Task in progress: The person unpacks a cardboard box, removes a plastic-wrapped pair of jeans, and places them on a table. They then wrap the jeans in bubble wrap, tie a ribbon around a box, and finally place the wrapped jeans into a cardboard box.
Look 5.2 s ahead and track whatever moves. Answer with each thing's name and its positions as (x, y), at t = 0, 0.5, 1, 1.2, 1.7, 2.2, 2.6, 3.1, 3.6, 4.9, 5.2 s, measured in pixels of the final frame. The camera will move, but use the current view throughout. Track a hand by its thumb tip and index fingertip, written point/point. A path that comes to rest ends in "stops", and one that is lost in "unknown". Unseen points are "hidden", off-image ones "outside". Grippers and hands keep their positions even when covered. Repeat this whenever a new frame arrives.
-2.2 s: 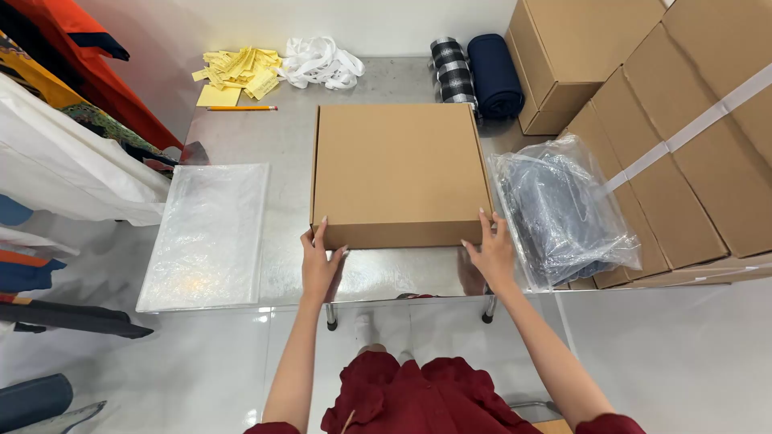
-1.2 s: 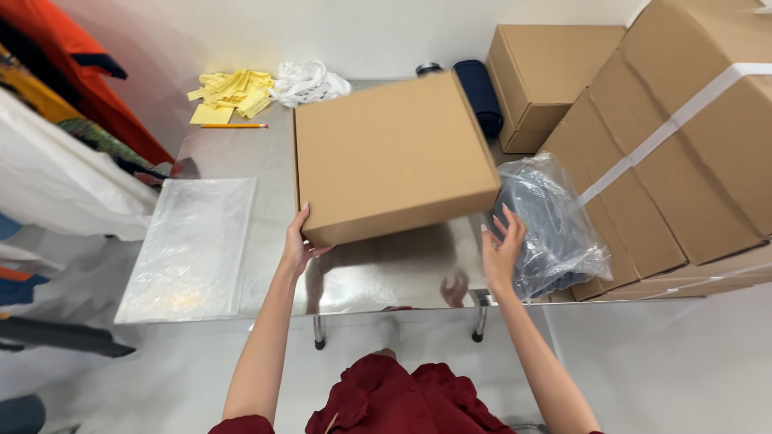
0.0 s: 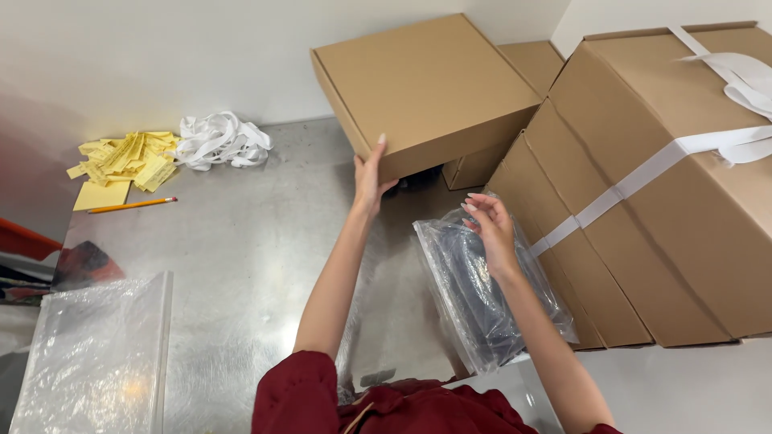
flat brown cardboard box: (422, 90) (472, 68) (502, 60) (504, 59) (490, 74) stops
clear plastic zip bag: (492, 287) (492, 287) (492, 287) (492, 287) (479, 271) (422, 308) (359, 351) (354, 354) (347, 347) (312, 339) (308, 348)
rolled blue jeans: (495, 287) (495, 287) (495, 287) (495, 287) (489, 269) (433, 302) (376, 335) (375, 335) (372, 341) (373, 315) (370, 318)
left hand: (388, 132)/(359, 154) (449, 138)/(409, 114) (489, 134)/(454, 109) (481, 135)/(451, 111) (423, 172)/(424, 167) (328, 277)/(338, 274) (318, 332)/(328, 331) (322, 339)/(344, 338) (325, 353)/(326, 349) (196, 371)/(192, 353) (206, 364)/(198, 359)
right hand: (470, 207)/(473, 196) (486, 196)/(484, 190) (501, 200)/(499, 195) (500, 222)/(508, 212) (510, 253)/(517, 241) (428, 286)/(428, 273) (348, 318)/(338, 315) (367, 348)/(399, 332) (359, 355)/(378, 346) (421, 295)/(422, 300) (336, 316)/(342, 315)

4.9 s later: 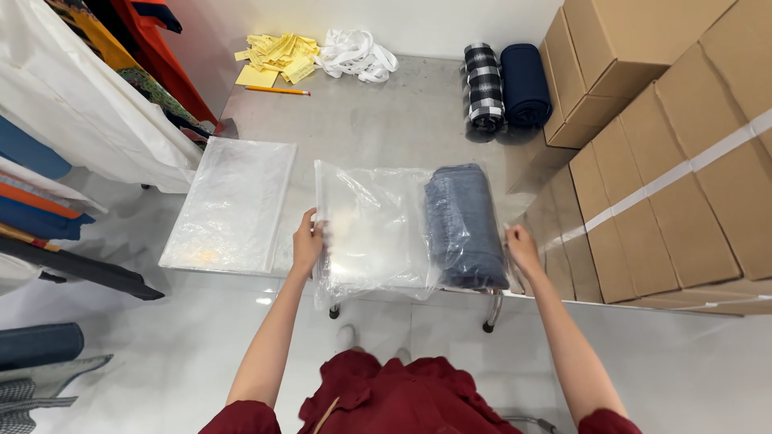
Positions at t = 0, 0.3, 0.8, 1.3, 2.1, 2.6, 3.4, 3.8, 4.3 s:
clear plastic zip bag: (410, 229) (405, 236) (413, 230) (399, 231) (386, 217) (385, 211) (392, 222) (387, 215) (392, 223)
left hand: (319, 223)/(316, 211) (326, 221)/(321, 216) (341, 223)/(342, 217) (333, 177)/(333, 179) (307, 201)/(302, 211) (330, 184)/(332, 188) (310, 206)/(310, 191) (386, 220)/(399, 215) (419, 226)/(422, 228)
right hand: (508, 228)/(505, 234) (439, 212)/(445, 212) (360, 161)/(368, 139) (338, 164)/(340, 163) (439, 132)/(446, 131) (410, 138)/(427, 144) (356, 198)/(358, 199) (377, 197)/(378, 194) (472, 202)/(479, 224)

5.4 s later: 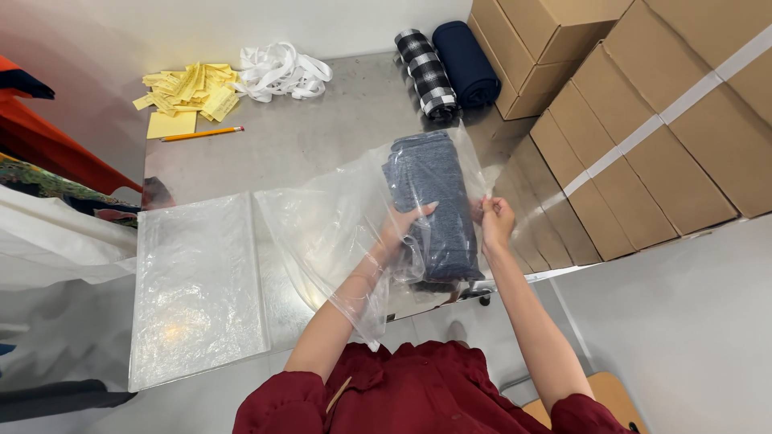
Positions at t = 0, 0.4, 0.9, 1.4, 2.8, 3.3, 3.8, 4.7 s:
clear plastic zip bag: (374, 229) (390, 219) (429, 203) (401, 194) (417, 195) (420, 185) (441, 179) (394, 193)
rolled blue jeans: (432, 207) (413, 213) (345, 213) (352, 217) (369, 223) (364, 228) (368, 242) (294, 242)
left hand: (435, 207)/(407, 200) (435, 204)/(404, 199) (350, 205)/(331, 192) (345, 210)/(320, 216) (371, 214)/(352, 231) (367, 222)/(350, 228) (366, 235)/(352, 238) (259, 230)/(281, 225)
right hand: (485, 195)/(479, 199) (502, 180)/(498, 186) (542, 176)/(538, 179) (469, 201)/(489, 198) (441, 243)/(437, 257) (449, 234)/(445, 242) (467, 216)/(465, 215) (386, 254)/(384, 269)

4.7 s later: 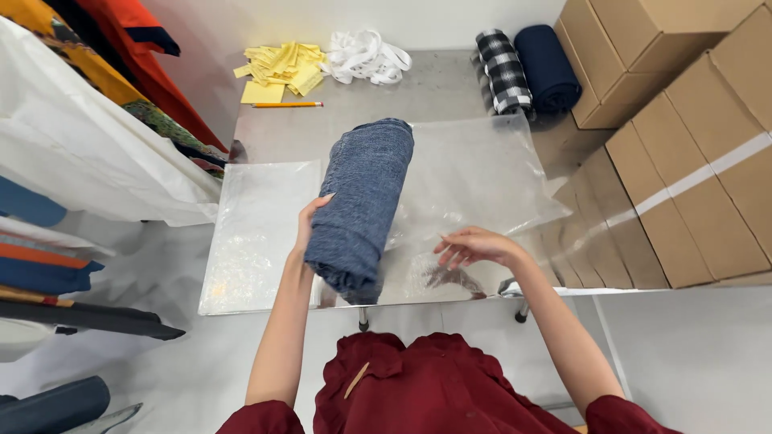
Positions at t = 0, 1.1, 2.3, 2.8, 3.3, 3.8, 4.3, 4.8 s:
rolled blue jeans: (361, 207) (543, 69) (509, 50) (517, 51) (516, 47) (517, 39) (517, 40) (524, 54)
rolled black-and-white plaid cloth: (503, 72) (503, 72) (503, 72) (503, 72) (503, 72) (516, 46) (492, 71) (484, 66)
left hand: (332, 191)/(349, 192) (552, 56)/(529, 74) (471, 108)/(477, 113) (521, 62)/(503, 71) (563, 24)/(512, 37) (505, 55)/(497, 61) (489, 91)/(472, 85) (484, 78)/(467, 75)
right hand: (440, 236)/(434, 251) (575, 92)/(550, 108) (540, 53)/(531, 94) (557, 60)/(534, 87) (543, 89)/(526, 96) (520, 81)/(551, 31) (525, 75)/(549, 50) (519, 86)/(542, 84)

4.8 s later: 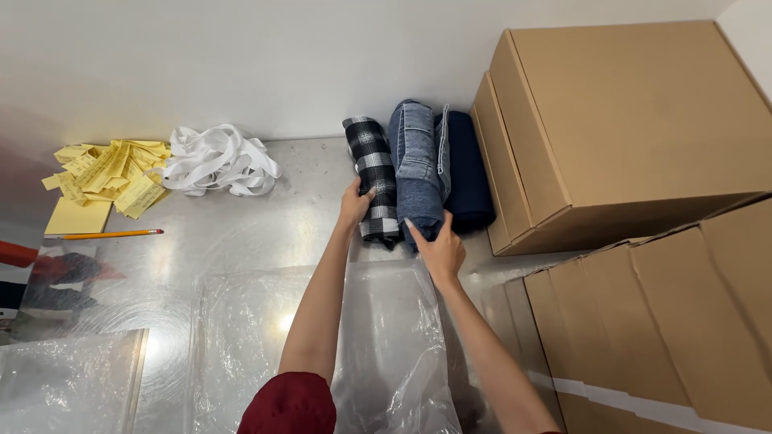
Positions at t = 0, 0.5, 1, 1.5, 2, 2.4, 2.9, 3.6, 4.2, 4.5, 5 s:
clear plastic zip bag: (320, 356) (320, 356) (320, 356) (316, 409) (323, 412) (325, 407) stops
rolled blue jeans: (419, 171) (432, 179) stops
left hand: (381, 184)/(364, 174) (373, 189)/(356, 183) (346, 297)/(340, 271) (327, 373)/(324, 344) (323, 378)/(317, 350) (333, 328)/(324, 303) (304, 330)/(298, 308) (312, 322)/(301, 300) (300, 327)/(290, 303) (299, 327)/(289, 303) (244, 335)/(233, 310)
right hand: (408, 224)/(441, 214) (410, 239)/(450, 218) (355, 317)/(363, 291) (344, 371)/(349, 346) (389, 329)/(396, 304) (374, 334)/(383, 308) (447, 290)/(451, 292) (440, 303)/(440, 308) (427, 308)/(431, 292) (331, 351)/(325, 326) (398, 319)/(414, 289)

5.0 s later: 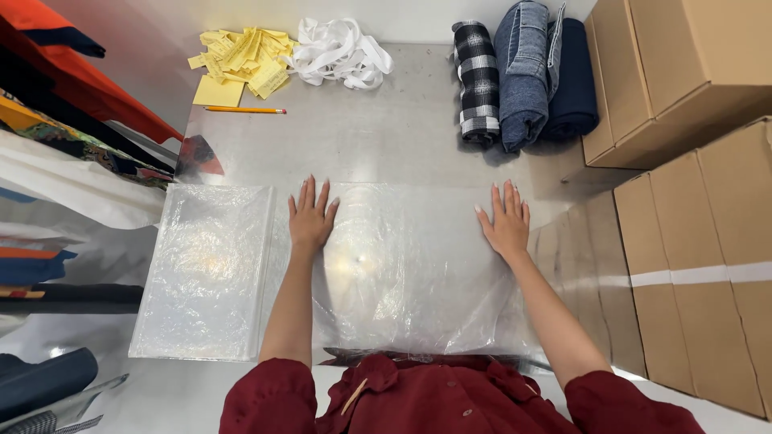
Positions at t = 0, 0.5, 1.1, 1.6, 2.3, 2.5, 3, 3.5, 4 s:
clear plastic zip bag: (404, 268) (407, 271) (400, 272) (394, 276) (405, 270) (389, 291) (382, 299) (385, 300) (389, 297)
left hand: (339, 201)/(328, 182) (399, 245)/(391, 222) (403, 291)/(399, 267) (323, 292)/(312, 269) (295, 314)/(297, 319) (292, 323)/(285, 317) (338, 313)/(340, 311) (347, 294)/(343, 299) (344, 298)/(338, 298)
right hand: (477, 208)/(494, 186) (440, 255)/(442, 233) (402, 293)/(403, 267) (488, 303)/(500, 282) (314, 355)/(312, 328) (295, 351)/(299, 336) (340, 314)/(333, 321) (348, 303)/(338, 307) (357, 300)/(348, 306)

